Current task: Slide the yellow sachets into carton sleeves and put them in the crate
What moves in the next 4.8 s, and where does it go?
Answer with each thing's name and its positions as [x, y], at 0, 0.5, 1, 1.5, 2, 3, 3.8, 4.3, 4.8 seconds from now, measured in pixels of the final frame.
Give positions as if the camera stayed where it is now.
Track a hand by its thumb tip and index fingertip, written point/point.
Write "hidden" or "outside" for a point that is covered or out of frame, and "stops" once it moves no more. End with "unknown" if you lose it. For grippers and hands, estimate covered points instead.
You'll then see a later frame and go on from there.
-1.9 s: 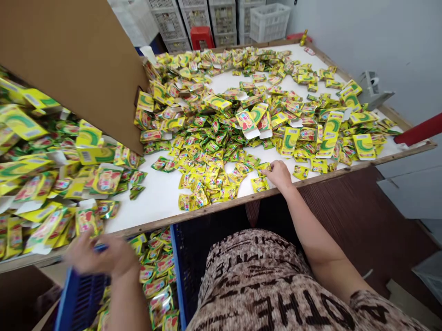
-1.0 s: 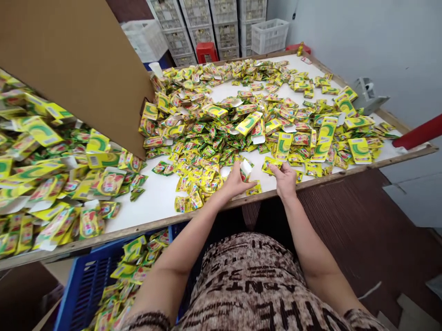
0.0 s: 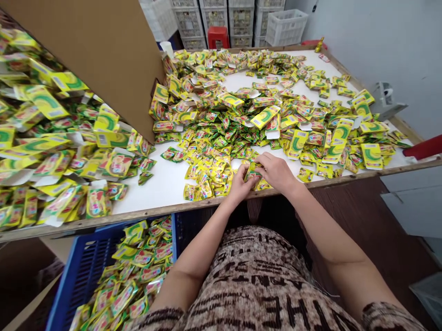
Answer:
yellow carton sleeve: [251, 175] [250, 179] [249, 182] [248, 180] [249, 179] [249, 179] [226, 200] hidden hidden
bunch of yellow and green sachets: hidden hidden hidden hidden hidden hidden [254, 162] [265, 181] [266, 180]
left hand: [260, 177]/[255, 170] [247, 173]/[251, 172] [248, 179]/[245, 179] [246, 173]/[245, 170] [248, 172]/[248, 169] [248, 174]/[249, 169] [220, 191]/[220, 184] unknown
right hand: [258, 167]/[252, 165] [258, 172]/[258, 170] [258, 183]/[255, 176] [251, 172]/[249, 170] [250, 172]/[250, 169] [249, 170]/[250, 170] [252, 165]/[253, 155] [262, 183]/[260, 181] [265, 186]/[263, 179]

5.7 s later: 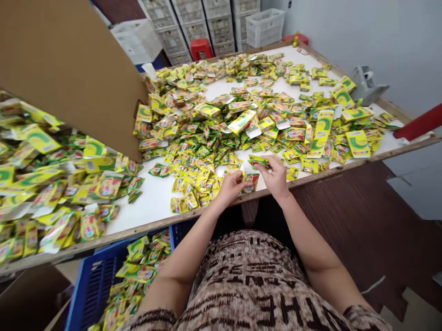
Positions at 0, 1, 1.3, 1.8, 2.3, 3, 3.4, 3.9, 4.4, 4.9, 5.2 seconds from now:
yellow carton sleeve: [249, 182] [244, 183] [243, 183] [244, 184] [245, 182] [247, 185] [189, 241] hidden hidden hidden hidden
yellow carton sleeve: [241, 121] [241, 121] [241, 121] [241, 121] [241, 121] [241, 121] [241, 121] [241, 121] [241, 121] [246, 120] [246, 148]
bunch of yellow and green sachets: [260, 161] [242, 175] hidden hidden hidden hidden hidden hidden hidden hidden hidden
bunch of yellow and green sachets: hidden hidden hidden hidden hidden hidden [227, 161] [255, 159] [248, 170] [257, 188] [273, 171]
left hand: [253, 183]/[245, 183] [247, 185]/[248, 182] [247, 185]/[248, 178] [241, 188]/[246, 176] [241, 175]/[241, 169] [246, 185]/[248, 181] [185, 232]/[187, 228] unknown
right hand: [258, 165]/[259, 161] [245, 176]/[238, 174] [243, 183]/[244, 186] [249, 182]/[250, 174] [245, 173]/[246, 171] [252, 182]/[249, 181] [224, 166]/[228, 157] [249, 155]/[252, 156] [246, 171]/[246, 165] [258, 190]/[256, 188] [269, 171]/[271, 170]

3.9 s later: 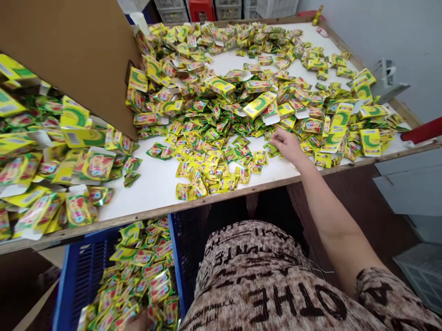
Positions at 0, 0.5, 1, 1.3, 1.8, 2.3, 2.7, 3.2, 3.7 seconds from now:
yellow carton sleeve: [260, 105] [260, 105] [265, 103] [265, 135] [258, 172] [259, 170] [254, 168] [255, 170] [259, 176]
bunch of yellow and green sachets: [271, 149] [259, 160] [271, 179] [291, 163] [277, 162] [269, 162] [260, 161] hidden hidden
right hand: [266, 144]/[268, 145] [257, 161]/[258, 154] [271, 182]/[270, 179] [287, 163]/[289, 161] [275, 165]/[274, 161] [270, 165]/[267, 161] [259, 161]/[261, 161] [254, 178]/[255, 176] [257, 174]/[255, 169]

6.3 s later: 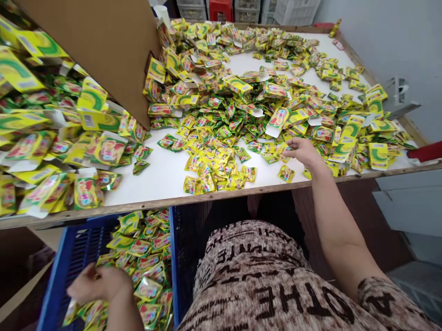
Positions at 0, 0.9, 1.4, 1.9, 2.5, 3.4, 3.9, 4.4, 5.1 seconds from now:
yellow carton sleeve: [277, 121] [277, 121] [280, 129] [266, 174] [266, 176] stops
bunch of yellow and green sachets: [283, 151] [262, 169] [271, 177] [282, 165] [291, 164] [269, 169] hidden hidden hidden
left hand: [111, 252]/[115, 243] [254, 160]/[259, 161] [280, 141]/[277, 129] [264, 166]/[255, 155] [280, 167]/[270, 159] [278, 179]/[273, 170] [271, 174]/[275, 168] [268, 169]/[267, 161] [270, 179]/[272, 171]
right hand: [279, 156]/[281, 149] [266, 171]/[264, 165] [276, 179]/[274, 175] [280, 169]/[281, 165] [286, 166]/[287, 162] [273, 171]/[269, 172] [279, 176]/[277, 171] [272, 168]/[268, 165] [272, 157]/[269, 154]

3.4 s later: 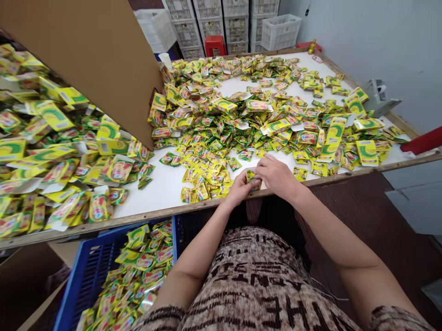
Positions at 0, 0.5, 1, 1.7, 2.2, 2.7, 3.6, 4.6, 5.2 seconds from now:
yellow carton sleeve: hidden hidden hidden hidden hidden hidden [243, 153] [244, 179] [242, 183]
bunch of yellow and green sachets: hidden hidden hidden hidden [242, 155] [226, 154] [269, 149] hidden hidden
left hand: [261, 181]/[258, 174] [253, 177]/[259, 171] [251, 172]/[251, 166] [255, 181]/[256, 175] [166, 274]/[164, 275] [139, 224]/[140, 216] [243, 160]/[241, 151] [249, 181]/[247, 175] [243, 181]/[246, 176]
right hand: [256, 175]/[254, 176] [261, 178]/[260, 174] [254, 172]/[253, 169] [258, 162]/[256, 159] [248, 160]/[245, 160] [237, 167]/[226, 159] [265, 151]/[267, 147] [247, 171]/[244, 173] [246, 181]/[248, 178]

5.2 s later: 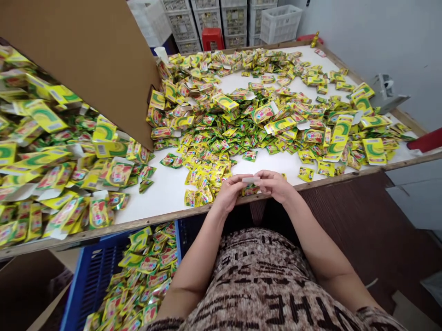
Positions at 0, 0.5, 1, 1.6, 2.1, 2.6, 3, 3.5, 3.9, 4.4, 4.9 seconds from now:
yellow carton sleeve: [227, 104] [227, 104] [227, 104] [227, 104] [227, 104] [225, 103] [240, 163] [260, 177] [260, 178] [251, 184] [247, 183]
bunch of yellow and green sachets: hidden hidden hidden [255, 178] [253, 189] [258, 180] [269, 175] [270, 172] [267, 170] hidden hidden
left hand: [251, 184]/[253, 179] [245, 178]/[245, 172] [254, 185]/[257, 177] [173, 314]/[175, 314] [147, 210]/[144, 194] [228, 99]/[213, 95] [244, 171]/[244, 154] [264, 177]/[258, 173] [270, 182]/[261, 176] [247, 178]/[253, 177] [246, 176]/[245, 169]
right hand: [254, 184]/[256, 181] [251, 177]/[250, 173] [258, 160]/[255, 164] [252, 178]/[255, 169] [254, 187]/[252, 183] [257, 181]/[253, 177] [268, 171]/[269, 164] [272, 172]/[268, 168] [265, 169]/[263, 162] [259, 174]/[258, 175] [250, 174]/[249, 172]

